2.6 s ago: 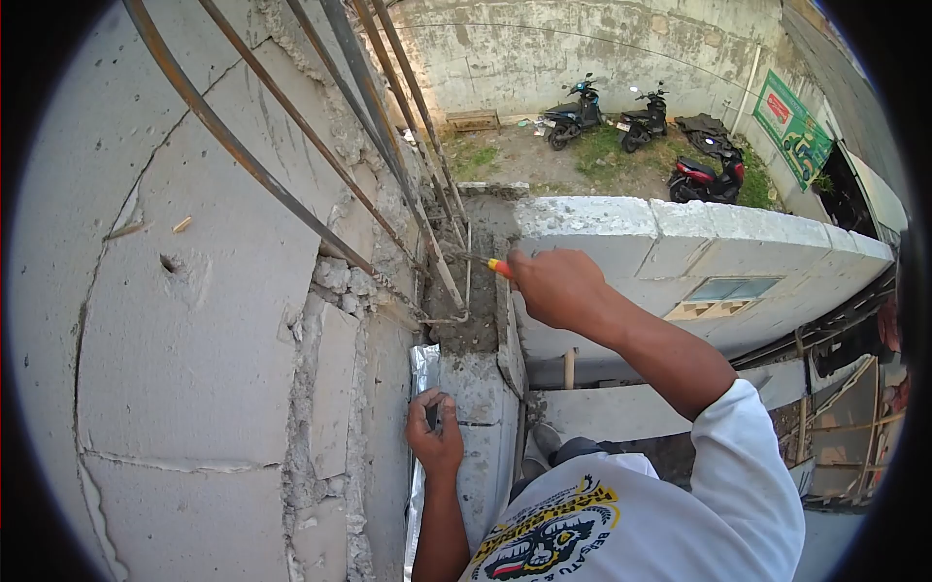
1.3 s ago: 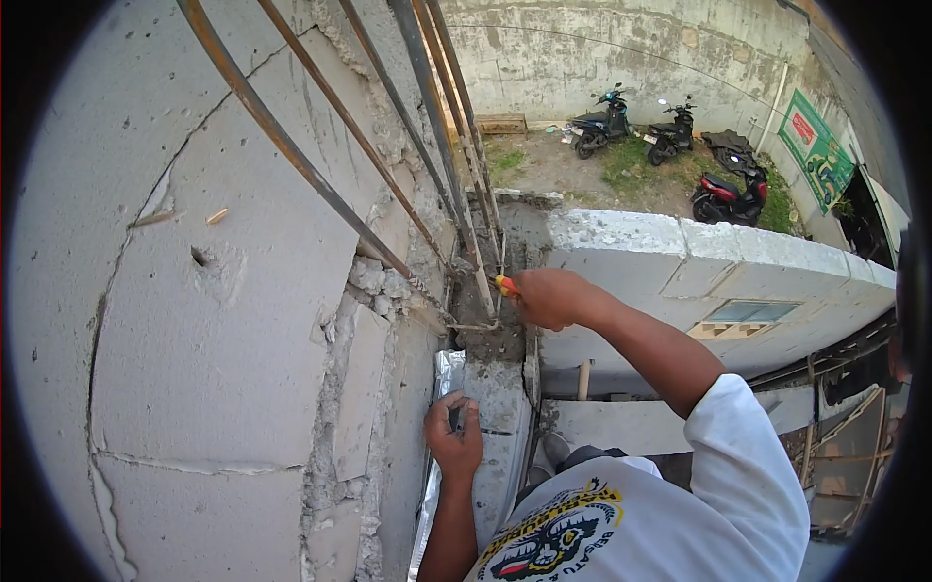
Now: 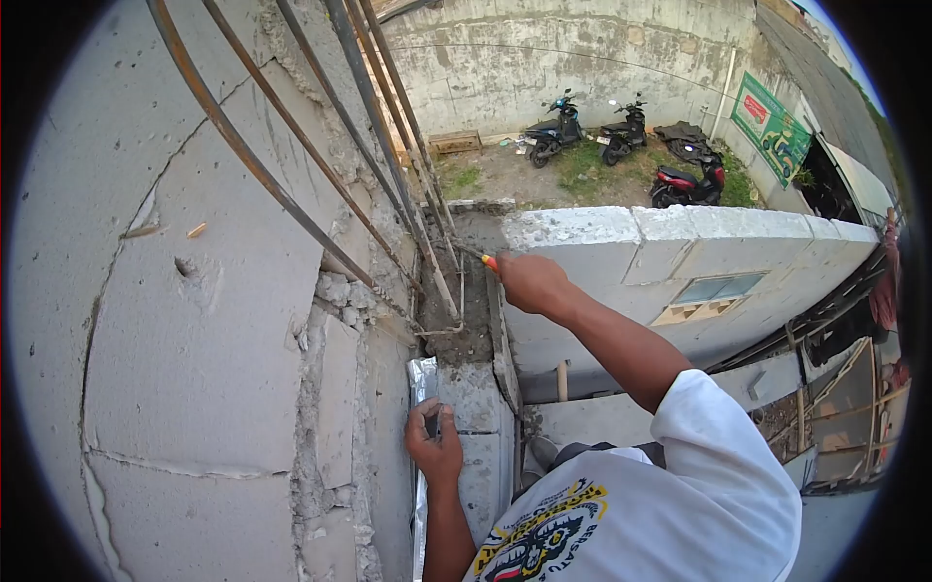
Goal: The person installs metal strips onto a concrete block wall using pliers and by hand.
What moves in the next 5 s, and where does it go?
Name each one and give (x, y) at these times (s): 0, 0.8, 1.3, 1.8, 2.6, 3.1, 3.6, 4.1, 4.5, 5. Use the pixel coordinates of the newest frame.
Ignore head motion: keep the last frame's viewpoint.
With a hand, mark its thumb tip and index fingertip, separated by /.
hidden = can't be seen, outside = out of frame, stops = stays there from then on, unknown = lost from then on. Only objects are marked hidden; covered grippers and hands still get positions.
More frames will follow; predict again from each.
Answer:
pliers with red and yellow handles: (486, 260) (463, 307) (480, 267) (498, 296) (521, 331) (493, 347) (476, 323) (483, 356) (454, 365) (451, 347)
left hand: (446, 409)/(436, 402) (447, 410)/(437, 405) (453, 411)/(442, 405) (453, 413)/(443, 407) (453, 407)/(442, 401) (452, 412)/(442, 405) (452, 411)/(442, 404) (449, 406)/(438, 399) (422, 418)/(422, 403) (424, 418)/(425, 400)
right hand: (507, 271)/(508, 260) (494, 328)/(499, 313) (495, 291)/(506, 283) (515, 319)/(525, 313) (537, 356)/(550, 347) (508, 369)/(523, 360) (496, 360)/(508, 346) (501, 369)/(505, 358) (461, 387)/(465, 370) (454, 378)/(468, 371)

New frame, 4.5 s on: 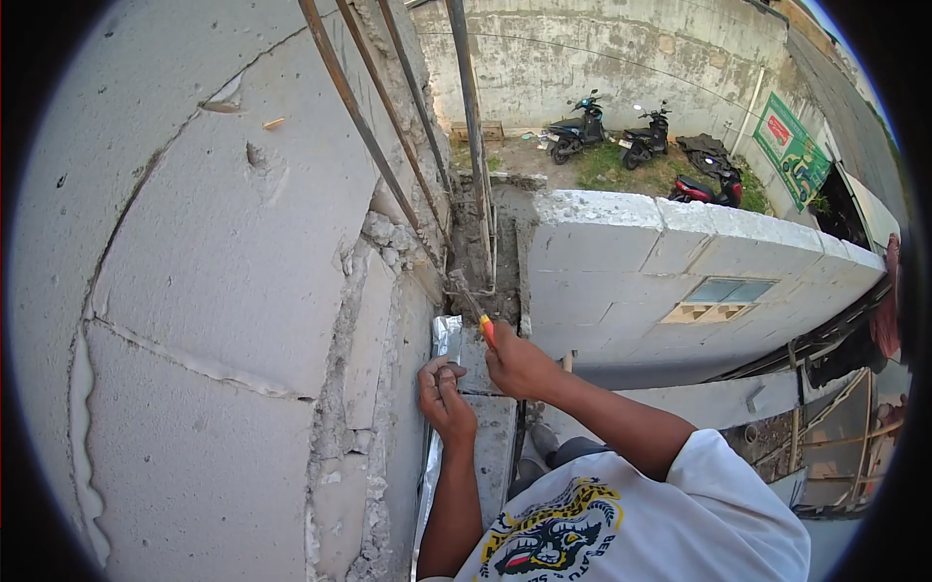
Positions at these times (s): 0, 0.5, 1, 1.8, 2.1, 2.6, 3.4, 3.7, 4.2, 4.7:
pliers with red and yellow handles: (484, 320) (485, 299) (471, 258) (475, 289) (546, 286) (539, 215) (499, 187) (499, 212) (514, 228) (515, 229)
right hand: (489, 342)/(493, 327) (486, 329)/(499, 326) (472, 276)/(468, 300) (478, 296)/(475, 327) (551, 318)/(553, 294) (561, 238)/(563, 218) (520, 208)/(526, 199) (515, 224)/(520, 213) (525, 229)/(530, 220) (545, 242)/(540, 226)

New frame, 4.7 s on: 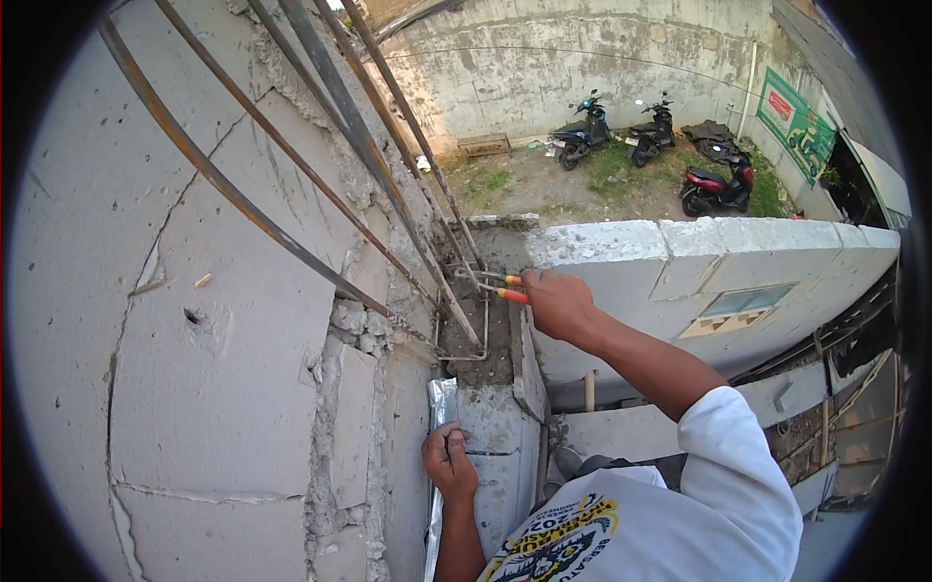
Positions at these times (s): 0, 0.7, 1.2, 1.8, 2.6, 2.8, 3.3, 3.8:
pliers with red and yellow handles: (502, 285) (485, 272) (490, 282) (489, 288) (498, 281) (498, 286) (496, 288) (491, 250)
right hand: (535, 297)/(530, 279) (503, 279)/(511, 266) (503, 288)/(515, 274) (503, 288)/(513, 276) (519, 290)/(520, 275) (525, 300)/(524, 278) (516, 319)/(522, 278) (532, 196)/(517, 206)

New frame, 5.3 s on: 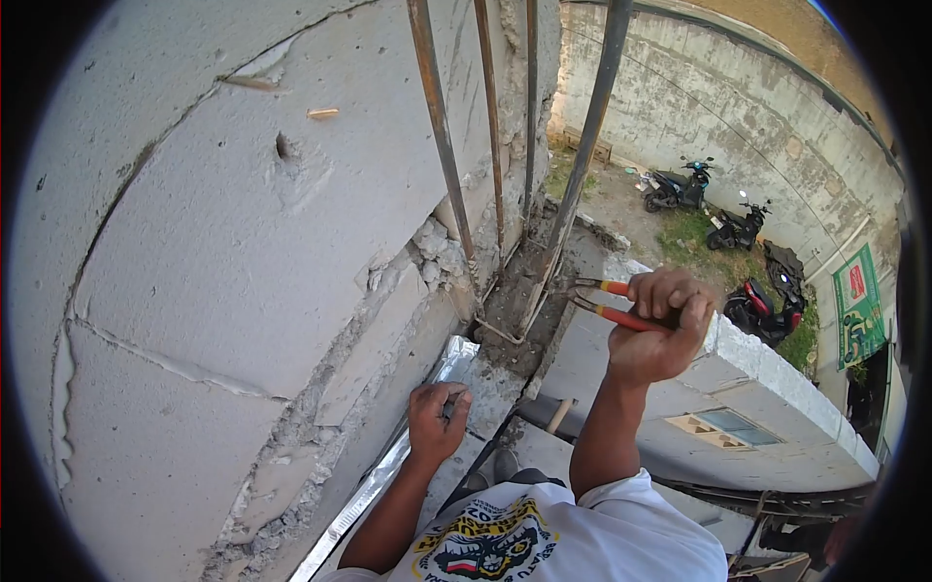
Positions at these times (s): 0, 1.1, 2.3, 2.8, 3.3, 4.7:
pliers with red and yellow handles: (604, 300) (501, 339) (489, 329) (477, 354) (488, 328) (474, 337)
right hand: (702, 304)/(675, 303) (562, 340)/(542, 336) (512, 308)/(509, 314) (490, 349)/(490, 346) (513, 327)/(512, 328) (476, 312)/(477, 315)

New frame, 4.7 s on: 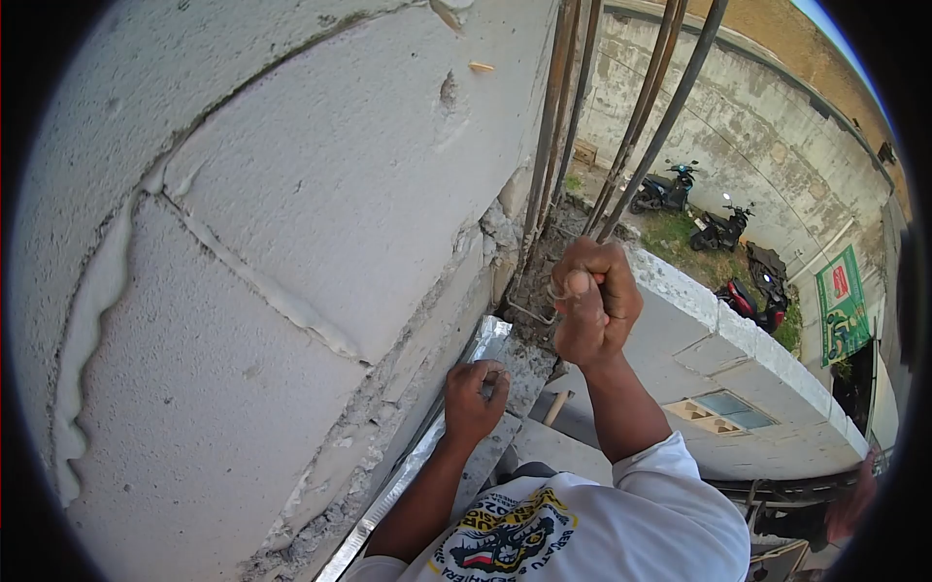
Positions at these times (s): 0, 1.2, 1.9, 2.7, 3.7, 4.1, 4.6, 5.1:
pliers with red and yellow handles: (561, 294) (674, 292) (608, 247) (633, 226) (627, 218) (615, 221) (619, 232) (660, 228)
right hand: (565, 270)/(562, 274) (727, 295)/(711, 297) (613, 241)/(607, 248) (647, 228)/(639, 229) (643, 218)/(630, 217) (626, 212)/(619, 214) (629, 234)/(623, 236) (692, 243)/(680, 243)

